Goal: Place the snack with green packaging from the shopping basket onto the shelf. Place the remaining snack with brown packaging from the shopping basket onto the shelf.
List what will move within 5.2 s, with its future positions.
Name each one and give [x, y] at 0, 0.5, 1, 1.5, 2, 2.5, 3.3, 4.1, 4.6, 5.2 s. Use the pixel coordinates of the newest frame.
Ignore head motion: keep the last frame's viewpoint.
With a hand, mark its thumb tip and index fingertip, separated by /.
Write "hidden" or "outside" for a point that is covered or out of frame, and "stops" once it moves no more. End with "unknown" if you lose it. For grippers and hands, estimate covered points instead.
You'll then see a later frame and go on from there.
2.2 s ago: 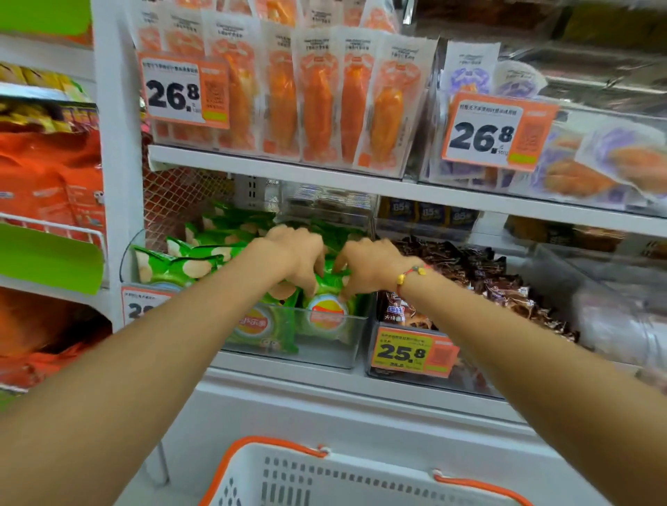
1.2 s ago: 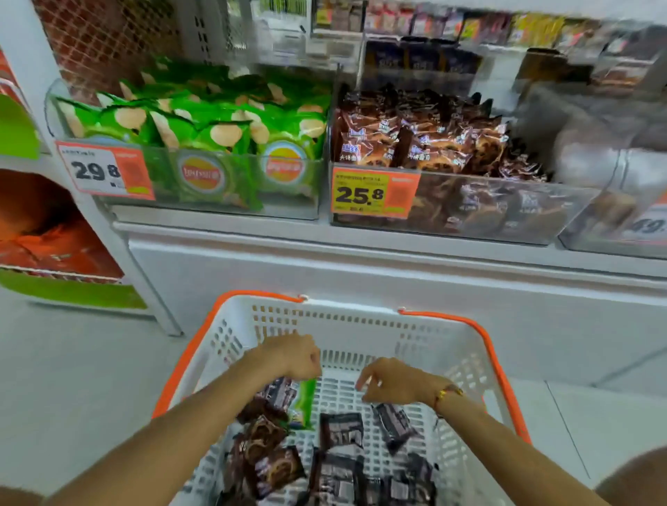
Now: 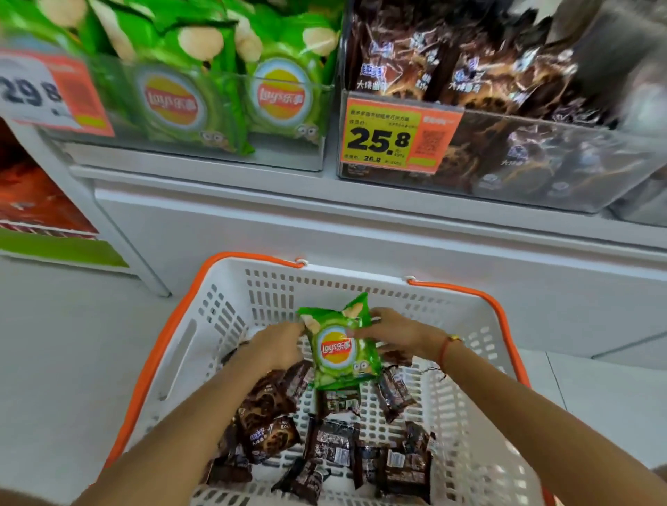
green Lay's chip bag: [339, 345] [337, 194] outside outside [268, 11] [275, 38] [273, 85] [274, 92] [276, 100] [276, 100]
left hand: [300, 355]/[306, 330] [307, 212]/[288, 184] outside outside outside outside [262, 41]/[265, 21] [237, 25]/[240, 10] [242, 83]/[250, 60] [325, 395]/[321, 381]
right hand: [346, 331]/[349, 324] [343, 170]/[341, 139] outside outside [291, 23]/outside [292, 5]/outside [280, 58]/[273, 12] [296, 48]/[254, 27] [328, 134]/[311, 106] [358, 395]/[349, 371]

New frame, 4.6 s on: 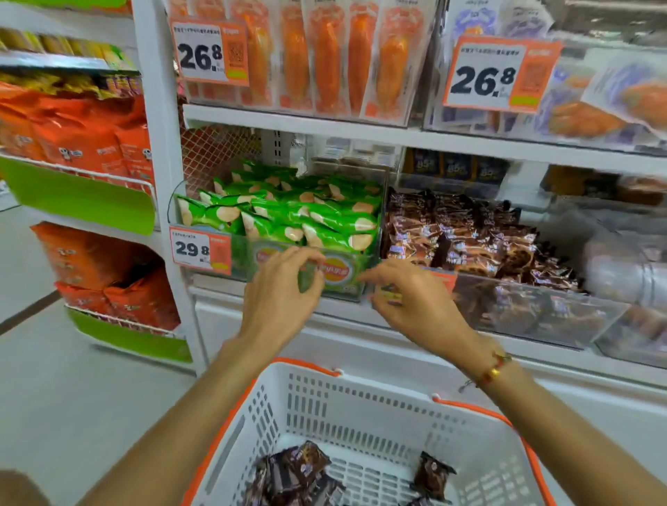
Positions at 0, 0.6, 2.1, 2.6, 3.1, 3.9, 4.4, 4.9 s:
brown cookie packet: hidden outside [451, 361] [530, 244] [518, 262] [516, 261] [529, 270] [529, 270]
left hand: [321, 266]/[327, 255] outside [440, 352]/[439, 343] [517, 231]/[523, 211] [502, 239]/[510, 237] [512, 251]/[507, 239] [495, 305]/[502, 294] [402, 503]/[404, 502]
right hand: [367, 293]/[358, 277] outside [460, 358]/[454, 325] [549, 252]/[545, 233] [531, 271]/[534, 247] [530, 276]/[536, 241] [509, 352]/[502, 342] outside/[449, 501]

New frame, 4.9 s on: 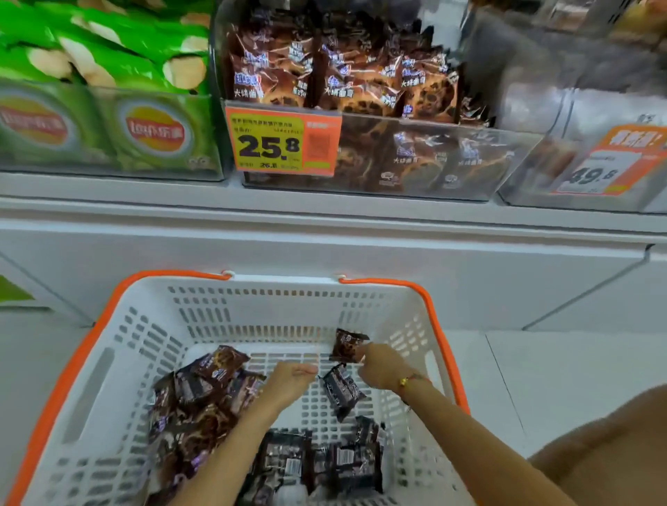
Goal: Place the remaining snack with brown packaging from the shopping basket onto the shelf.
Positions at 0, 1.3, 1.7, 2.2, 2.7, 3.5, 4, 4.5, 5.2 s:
brown cookie packet: [341, 390] [317, 265] [385, 204] [485, 33] [429, 97] [439, 95] stops
brown cookie packet: [283, 455] [283, 455] [283, 455] [283, 455] [283, 455] [283, 455] [283, 455] [275, 446] [305, 252]
left hand: [315, 376]/[318, 374] [313, 260]/[319, 278] [332, 200]/[358, 237] [467, 13]/[464, 2] [418, 76]/[413, 67] [320, 271]/[326, 272] [261, 441]/[269, 414] [259, 419]/[268, 401] [317, 261]/[312, 245]
right hand: [364, 369]/[360, 362] [361, 268]/[339, 217] [396, 192]/[383, 182] [502, 17]/outside [441, 93]/[441, 78] [367, 296]/[361, 289] [304, 439]/[299, 417] [293, 430]/[296, 428] [330, 227]/[327, 247]

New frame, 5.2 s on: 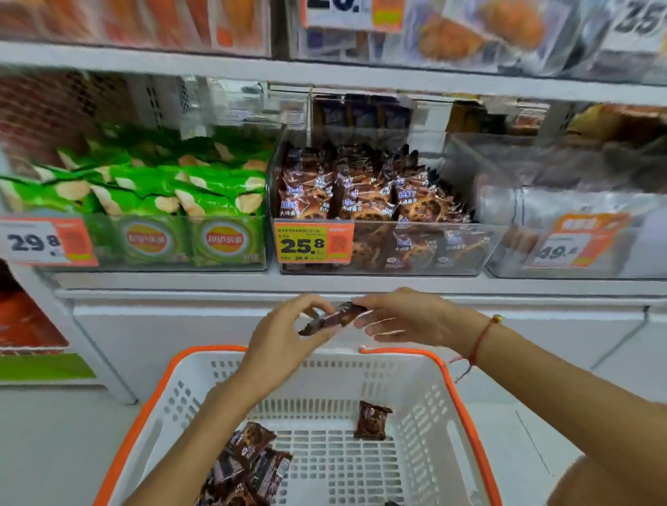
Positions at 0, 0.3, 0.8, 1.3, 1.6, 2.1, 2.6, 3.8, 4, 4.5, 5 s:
brown cookie packet: [333, 318] [363, 265] [448, 157] [456, 180] [429, 202] [420, 204] [420, 206] [420, 206] [420, 206] [420, 206] hidden
brown cookie packet: hidden hidden hidden hidden hidden hidden hidden [343, 500] [330, 426] [343, 311] [426, 181]
left hand: [341, 326]/[336, 313] [342, 258]/[348, 257] [439, 172]/[443, 149] [455, 175]/[450, 143] [418, 193]/[420, 180] [392, 187]/[412, 192] [348, 269]/[357, 267] [337, 481]/[336, 480] [314, 396]/[327, 383] [332, 312]/[341, 317] [417, 192]/[421, 168]
right hand: [350, 298]/[348, 314] [378, 258]/[377, 249] [448, 180]/[464, 156] [478, 168]/[483, 149] [451, 198]/[459, 182] [446, 219]/[431, 199] [388, 273]/[374, 266] [342, 488]/[344, 490] [332, 415]/[347, 428] [375, 285]/[373, 328] [436, 199]/[438, 179]

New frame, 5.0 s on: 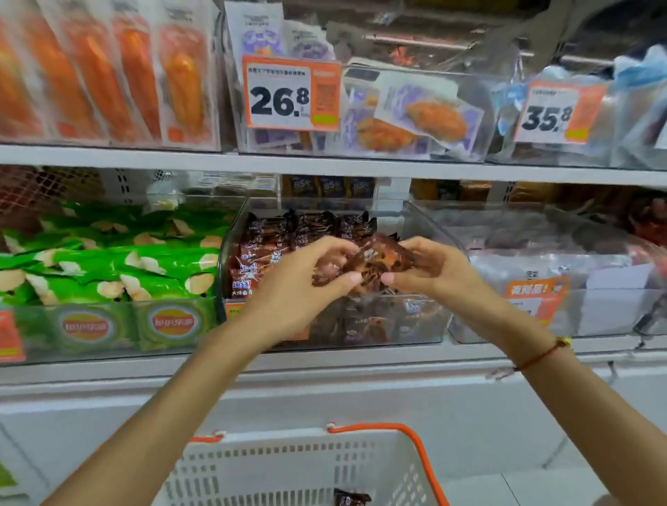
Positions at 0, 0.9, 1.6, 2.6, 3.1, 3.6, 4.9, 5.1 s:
brown cookie packet: [367, 266] [376, 264] [379, 272] [375, 275] [369, 281] stops
left hand: [362, 274]/[365, 250] [366, 269]/[372, 251] [373, 258]/[376, 239] [370, 259]/[371, 235] [365, 265]/[365, 256] [357, 273]/[358, 265] outside outside
right hand: [381, 280]/[383, 259] [382, 266]/[388, 261] [391, 273]/[379, 238] [394, 269]/[388, 260] [379, 272]/[366, 260] [379, 281]/[365, 266] outside outside

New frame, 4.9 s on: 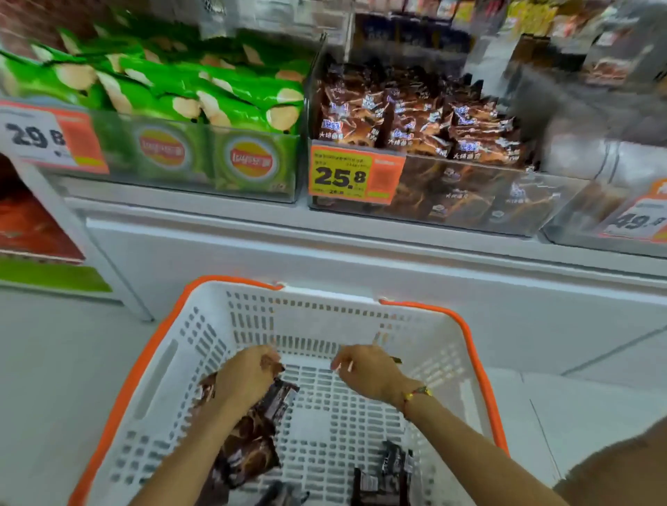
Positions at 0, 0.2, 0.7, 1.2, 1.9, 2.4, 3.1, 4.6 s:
brown cookie packet: [248, 428] [248, 428] [262, 429] [266, 439] [318, 383] [413, 239] [555, 88] [493, 99]
left hand: [270, 359]/[284, 355] [230, 402]/[241, 376] [246, 445]/[257, 413] [245, 461]/[236, 451] [309, 383]/[303, 365] [380, 236]/[382, 229] [546, 69]/[539, 70] [488, 93]/[493, 80]
right hand: [342, 362]/[331, 363] [304, 411]/[296, 407] [273, 434]/[280, 432] [284, 428]/[286, 412] [328, 375]/[326, 373] [416, 229]/[414, 221] [579, 79]/[577, 69] [542, 120]/[554, 80]

